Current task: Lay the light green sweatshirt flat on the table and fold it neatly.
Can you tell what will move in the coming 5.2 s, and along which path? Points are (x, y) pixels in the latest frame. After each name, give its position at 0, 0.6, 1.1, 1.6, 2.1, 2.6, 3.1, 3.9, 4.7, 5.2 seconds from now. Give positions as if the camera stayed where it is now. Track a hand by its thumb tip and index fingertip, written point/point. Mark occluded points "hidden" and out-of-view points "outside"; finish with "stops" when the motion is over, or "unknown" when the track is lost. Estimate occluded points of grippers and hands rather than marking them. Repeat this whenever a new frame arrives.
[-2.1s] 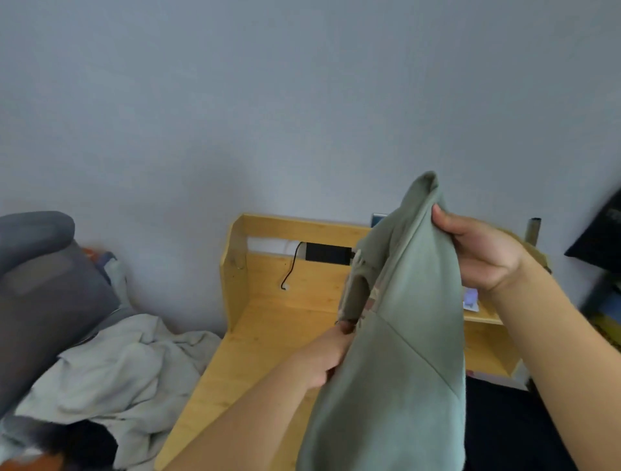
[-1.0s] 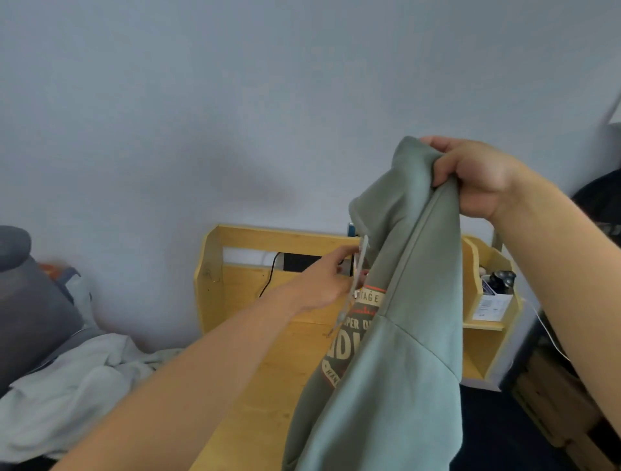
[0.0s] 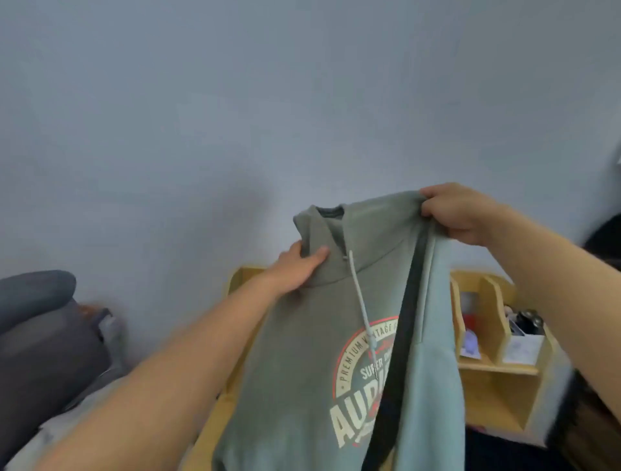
light green hooded sweatshirt: (354, 364) (378, 426) (349, 419) (350, 358) (368, 373) (341, 425) outside (307, 449) (336, 465) (329, 463)
left hand: (332, 244)/(313, 250) (349, 407)/(350, 397) (274, 299)/(275, 311) (266, 258)/(243, 259) (253, 263)/(237, 271) (255, 298)/(245, 295) outside outside outside outside
right hand: (431, 216)/(411, 218) (418, 259)/(396, 251) (459, 278)/(432, 277) (497, 263)/(475, 252) (507, 268)/(484, 249) (478, 328)/(466, 318) outside outside outside outside

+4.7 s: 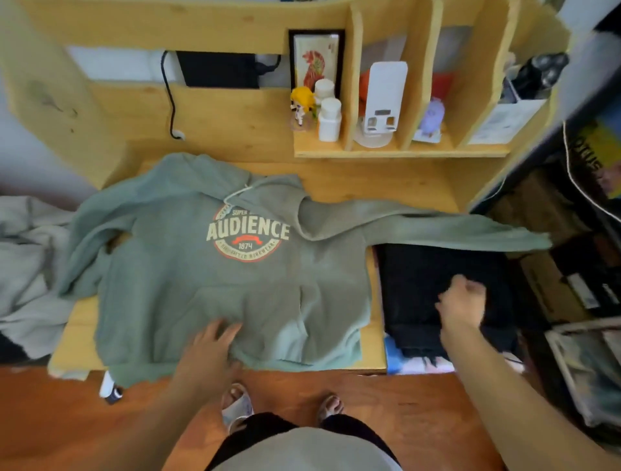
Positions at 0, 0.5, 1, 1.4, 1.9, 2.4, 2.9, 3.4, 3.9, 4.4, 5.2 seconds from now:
light green hooded sweatshirt: (247, 270) (237, 271) (229, 283) (232, 278) (241, 263) (210, 263) (227, 268) (265, 278) (248, 287) (234, 285) (235, 298)
left hand: (234, 367)/(236, 330) (129, 341)/(104, 346) (75, 349)/(72, 364) (146, 366)/(146, 333) (75, 304)/(66, 322) outside (90, 342)/(86, 308) (167, 284)/(171, 255) (154, 276)/(160, 269) (200, 240)/(192, 226) (175, 257)/(176, 264)
right hand: (455, 276)/(449, 283) (340, 336)/(342, 344) (371, 394)/(375, 386) (284, 339)/(287, 307) (236, 290)/(237, 266) (270, 307)/(289, 275) (274, 309)/(293, 275) (279, 194)/(294, 184) (298, 286)/(287, 284) (255, 233)/(272, 211) (306, 261)/(305, 266)

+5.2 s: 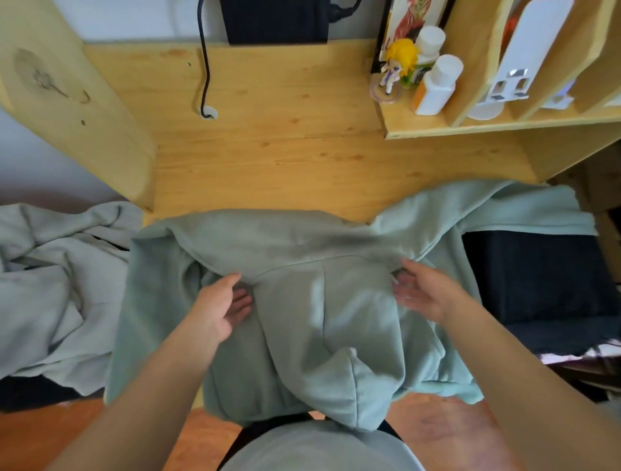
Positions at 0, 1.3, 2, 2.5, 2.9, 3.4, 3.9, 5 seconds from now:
light green hooded sweatshirt: (325, 316) (323, 276) (326, 269) (325, 291) stops
left hand: (242, 273)/(242, 280) (224, 211)/(209, 193) (250, 192)/(230, 181) (233, 223)/(216, 206) (273, 222)/(267, 201) (282, 239)/(277, 220) (257, 192)/(244, 170) (293, 255)/(291, 245)
right hand: (398, 264)/(394, 268) (385, 183)/(391, 178) (368, 182)/(379, 162) (385, 226)/(396, 206) (369, 235)/(381, 215) (363, 189)/(363, 163) (329, 219)/(338, 208) (341, 256)/(329, 252)

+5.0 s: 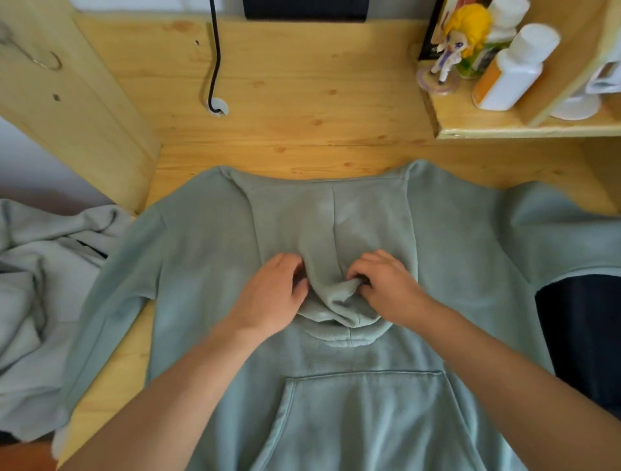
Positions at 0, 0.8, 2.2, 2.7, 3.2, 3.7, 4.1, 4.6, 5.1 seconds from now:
left hand: (303, 282)/(303, 269) (306, 139)/(282, 158) (247, 289)/(245, 283) (274, 258)/(278, 279) (270, 238)/(270, 210) (265, 224)/(273, 212) (256, 258)/(263, 254) (255, 222)/(265, 225) (253, 232)/(252, 218)
right hand: (364, 288)/(350, 282) (358, 200)/(416, 115) (449, 298)/(437, 283) (396, 231)/(402, 267) (429, 208)/(425, 204) (429, 216)/(414, 213) (423, 256)/(421, 248) (413, 233)/(420, 222) (419, 228)/(400, 203)

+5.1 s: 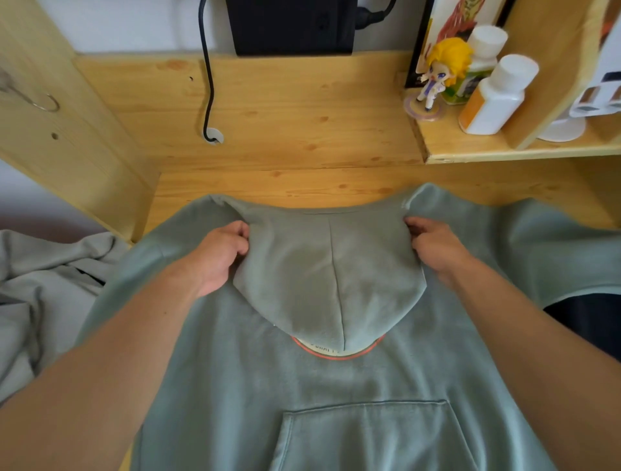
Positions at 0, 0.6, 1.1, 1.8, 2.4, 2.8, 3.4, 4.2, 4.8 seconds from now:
left hand: (248, 259)/(246, 245) (248, 246)/(259, 253) (303, 264)/(304, 236) (291, 227)/(275, 202) (317, 319)/(303, 279) (242, 349)/(239, 317) (35, 438)/(76, 429) (210, 439)/(221, 401) (150, 328)/(145, 314)
right hand: (415, 248)/(395, 223) (414, 237)/(411, 246) (368, 253)/(369, 225) (358, 225)/(371, 201) (350, 274)/(356, 243) (317, 304)/(326, 271) (241, 418)/(259, 364) (486, 368)/(434, 354) (450, 441)/(454, 432)

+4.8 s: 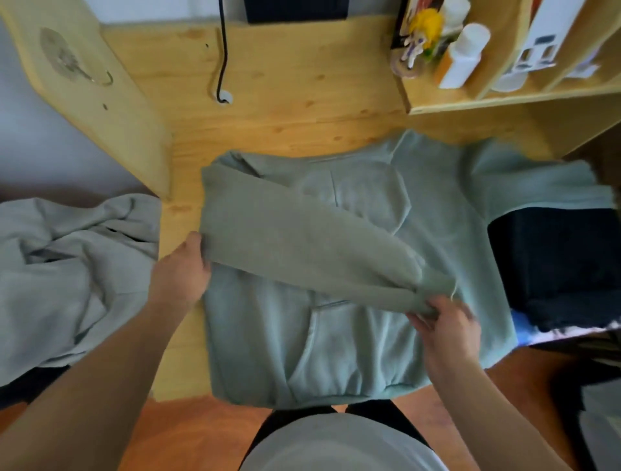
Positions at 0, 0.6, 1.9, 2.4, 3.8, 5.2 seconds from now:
light green hooded sweatshirt: (349, 277) (339, 279) (336, 257) (395, 257) (333, 272) (334, 265)
left hand: (201, 261)/(195, 251) (254, 235)/(242, 211) (393, 345)/(379, 319) (400, 285)/(399, 274) (344, 293)/(317, 294) (316, 313)/(308, 313)
right hand: (425, 305)/(428, 300) (340, 289)/(345, 257) (607, 211)/(590, 217) outside (425, 243)/(415, 214) (450, 219)/(448, 193)

